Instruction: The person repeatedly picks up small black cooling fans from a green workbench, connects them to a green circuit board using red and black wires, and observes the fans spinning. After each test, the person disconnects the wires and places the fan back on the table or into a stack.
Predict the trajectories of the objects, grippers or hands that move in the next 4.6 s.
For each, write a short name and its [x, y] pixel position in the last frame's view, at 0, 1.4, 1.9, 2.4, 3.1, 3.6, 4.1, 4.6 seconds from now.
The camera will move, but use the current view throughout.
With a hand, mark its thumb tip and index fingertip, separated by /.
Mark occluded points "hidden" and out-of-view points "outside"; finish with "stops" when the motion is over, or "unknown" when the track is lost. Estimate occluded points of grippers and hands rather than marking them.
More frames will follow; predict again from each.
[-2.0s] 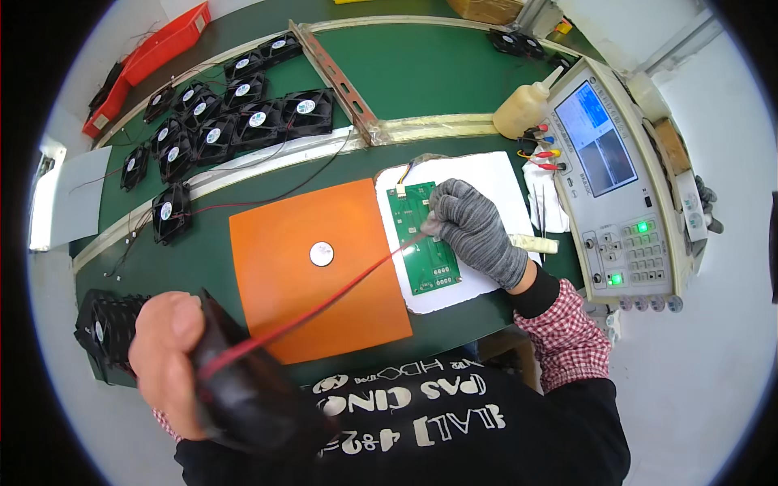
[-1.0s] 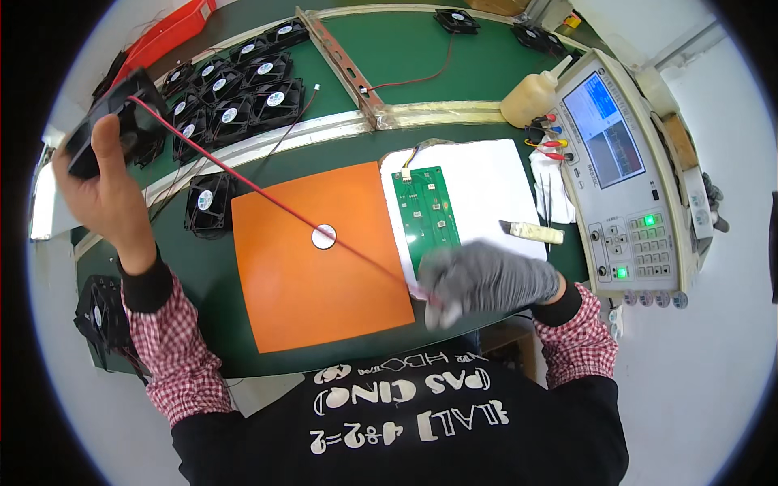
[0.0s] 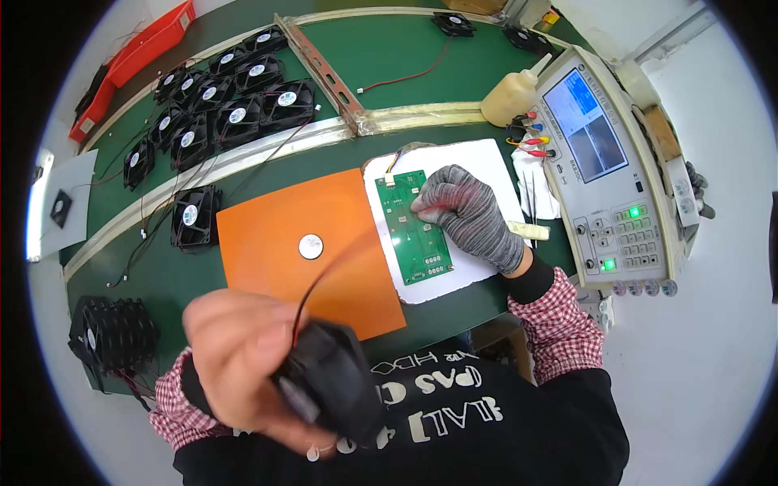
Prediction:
small black cooling fan: [331, 383] [514, 31] stops
small black cooling fan: [287, 103] hidden [278, 240] [320, 238] [222, 330] [395, 47] [477, 27] [477, 27]
small black cooling fan: [238, 119] [238, 119] [238, 119] [238, 119] [238, 119] [315, 222] [391, 310] [314, 253]
left hand: [338, 420]/[298, 317] [406, 323]/[452, 307] [267, 237]/[286, 207] [334, 273]/[320, 192] [199, 326]/[283, 264] [338, 90]/[300, 46] [388, 356]/[418, 355] [305, 273]/[340, 258]
right hand: [425, 217]/[421, 208] [416, 256]/[399, 211] [429, 210]/[421, 198] [425, 220]/[422, 206] [424, 221]/[429, 210] [430, 205]/[431, 189] [408, 267]/[376, 226] [426, 213]/[423, 201]

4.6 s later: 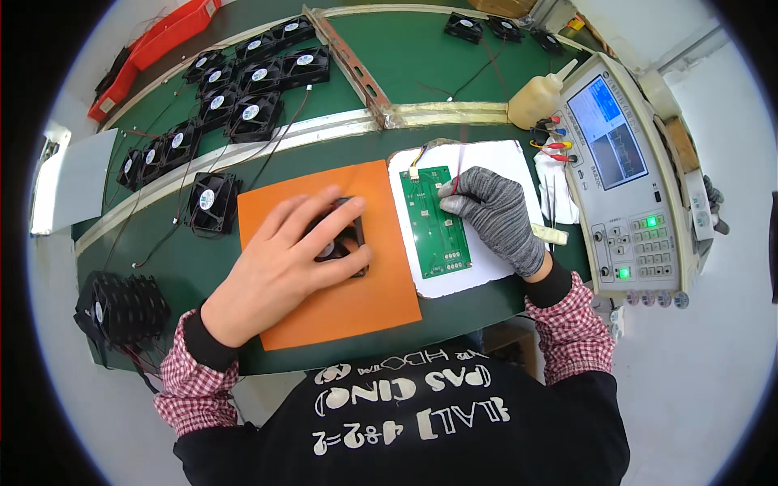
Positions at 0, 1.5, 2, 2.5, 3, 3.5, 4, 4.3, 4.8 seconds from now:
small black cooling fan: [334, 239] [425, 96] [499, 18] stops
small black cooling fan: [253, 117] [253, 117] [292, 122] [236, 175] [336, 236] [274, 420] [435, 227] [433, 43] [500, 30]
small black cooling fan: [306, 64] [306, 64] [306, 64] [306, 64] [306, 64] [306, 64] [306, 64] [298, 91] [288, 138]
left hand: [323, 259]/[360, 247] [419, 159]/[409, 37] [272, 144]/[299, 73] [212, 191]/[234, 140] [346, 271]/[332, 187] [242, 455]/[285, 338] [373, 305]/[308, 216] [379, 56]/outside [410, 239]/[463, 232]
right hand: [447, 208]/[445, 196] [443, 213]/[447, 201] [447, 207]/[459, 155] [457, 207]/[453, 196] [445, 216]/[446, 202] [439, 216]/[439, 203] [442, 216]/[444, 204] [450, 194]/[456, 181] [451, 211]/[463, 151]

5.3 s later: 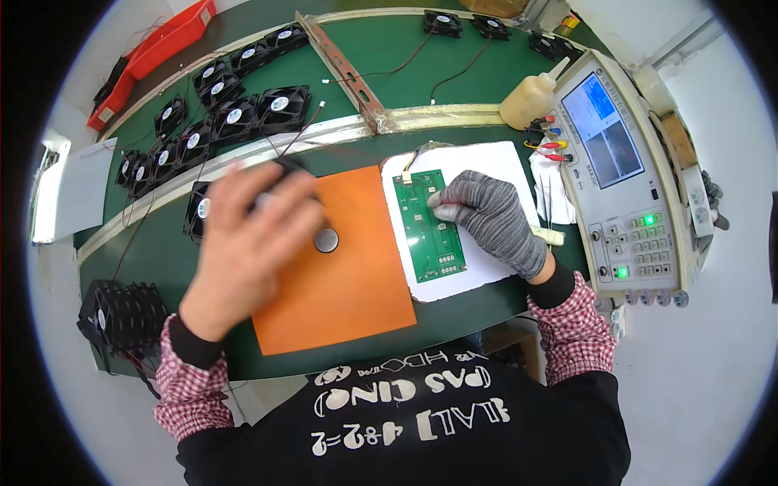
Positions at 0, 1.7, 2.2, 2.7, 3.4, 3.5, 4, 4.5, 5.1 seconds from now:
small black cooling fan: [277, 192] [310, 419] [384, 266] [437, 24] stops
small black cooling fan: [282, 108] [282, 108] [282, 108] [365, 93] [333, 240] [334, 233] [346, 240] [347, 239] [359, 284]
left hand: [278, 237]/[307, 207] [262, 446]/[287, 383] [371, 283]/[355, 174] [343, 121]/[363, 57] [325, 230]/[319, 190] [337, 244]/[327, 193] [360, 283]/[352, 197] [364, 281]/[351, 198] [359, 319]/[341, 258]
right hand: [441, 214]/[439, 204] [433, 223]/[437, 208] [434, 218]/[442, 207] [445, 205]/[444, 173] [442, 212]/[433, 194] [442, 210]/[432, 191] [436, 215]/[440, 200] [441, 217]/[447, 206] [438, 222]/[444, 210]

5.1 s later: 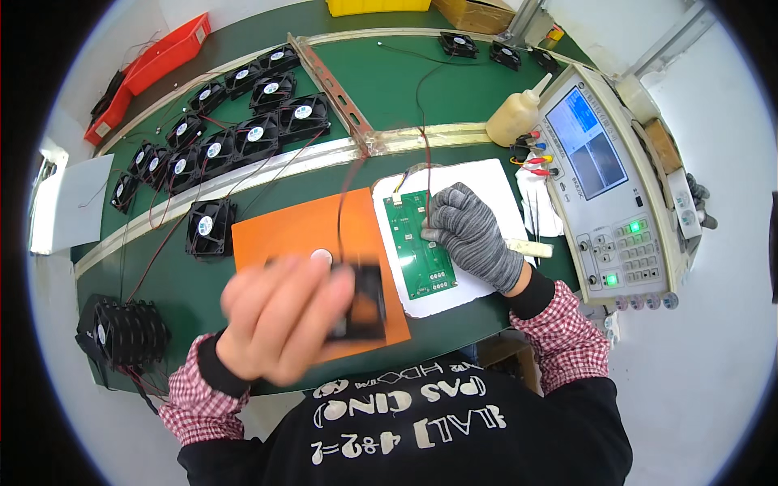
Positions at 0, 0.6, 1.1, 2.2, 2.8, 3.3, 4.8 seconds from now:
small black cooling fan: [349, 301] [418, 145] [485, 65] stops
small black cooling fan: [304, 115] [304, 115] [346, 78] [149, 162] [322, 243] [337, 366] [424, 57]
small black cooling fan: [257, 136] [257, 136] [257, 136] [257, 136] [257, 136] [257, 136] [263, 220]
left hand: [352, 334]/[333, 278] [384, 207]/[379, 123] [335, 115]/[343, 46] [129, 165]/[137, 153] [338, 288]/[295, 206] [353, 402]/[338, 349] [265, 256]/[279, 197]
right hand: [427, 240]/[432, 228] [431, 233]/[433, 220] [430, 232]/[452, 155] [439, 289]/[429, 281] [431, 232]/[417, 218] [431, 235]/[426, 223] [455, 224]/[442, 213]

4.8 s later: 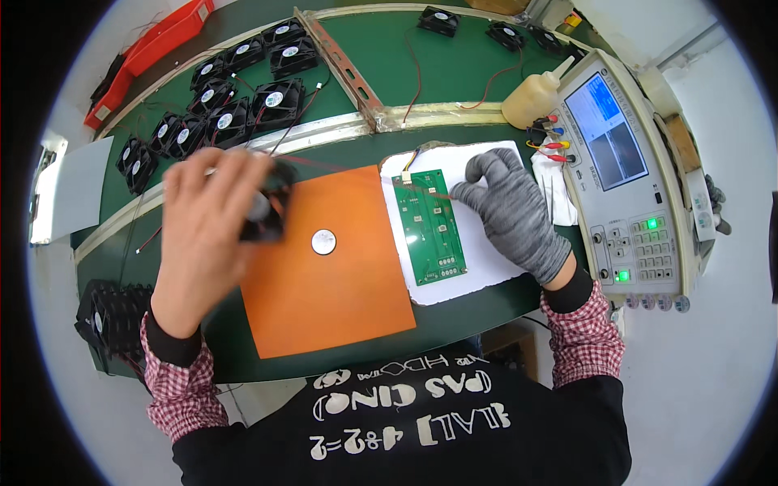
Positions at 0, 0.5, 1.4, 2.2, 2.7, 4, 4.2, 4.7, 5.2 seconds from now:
small black cooling fan: [259, 202] [337, 250] [342, 270] [360, 262] [486, 43] stops
small black cooling fan: [276, 103] [276, 103] [276, 103] [276, 103] [319, 92] [334, 259] [306, 404] [316, 337] [418, 31]
small black cooling fan: [226, 124] [226, 124] [226, 124] [226, 124] [226, 124] [226, 124] [226, 124] [226, 124] [321, 112]
left hand: [262, 240]/[276, 176] [344, 295]/[333, 210] [336, 299]/[337, 249] [380, 297]/[311, 206] [298, 116]/[311, 57] [345, 283]/[325, 225] [288, 434]/[320, 358] [299, 313]/[262, 270] [312, 142]/[316, 78]
right hand: [465, 208]/[452, 195] [439, 212]/[435, 200] [440, 218]/[435, 208] [437, 220]/[430, 212] [442, 210]/[447, 159] [436, 217]/[429, 209] [438, 218]/[433, 209] [434, 220]/[432, 208] [439, 211]/[440, 183]

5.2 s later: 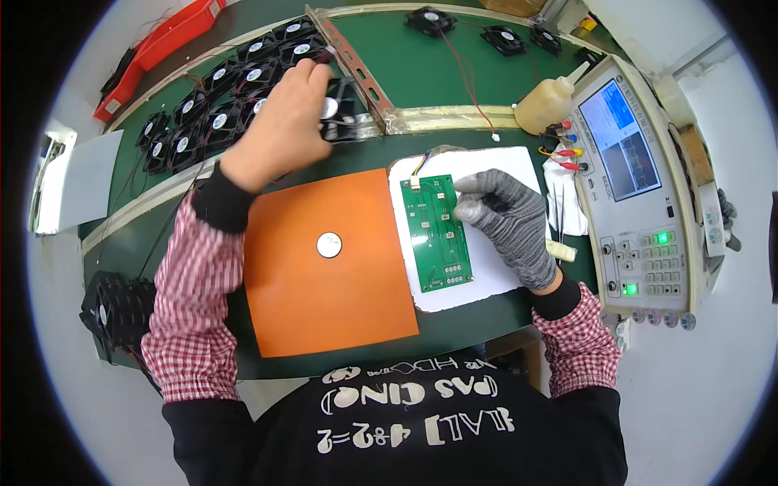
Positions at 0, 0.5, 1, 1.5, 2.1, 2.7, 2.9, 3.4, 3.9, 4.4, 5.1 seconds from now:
small black cooling fan: [338, 109] [182, 101] [350, 249] [349, 247] [353, 250] [287, 338] [279, 350] [465, 74] [453, 40] stops
small black cooling fan: [255, 112] [255, 112] [255, 112] [255, 112] [255, 112] [255, 112] [255, 112] [299, 152] [385, 230] [262, 187] [350, 308]
left hand: [327, 139]/[333, 75] [207, 120]/[170, 70] [351, 288]/[340, 208] [357, 290]/[340, 207] [350, 293]/[362, 203] [282, 425]/[320, 344] [274, 396]/[325, 331] [427, 147]/[422, 18] [369, 233]/[416, 196] [260, 219]/[286, 182] [354, 349]/[334, 275]
right hand: [453, 216]/[455, 188] [458, 338]/[454, 329] [454, 223]/[443, 213] [453, 219]/[452, 208] [452, 222]/[456, 210] [449, 225]/[453, 211] [449, 226]/[455, 212] [457, 219]/[464, 207] [454, 220]/[454, 179] [475, 210]/[464, 198] [447, 226]/[448, 212]

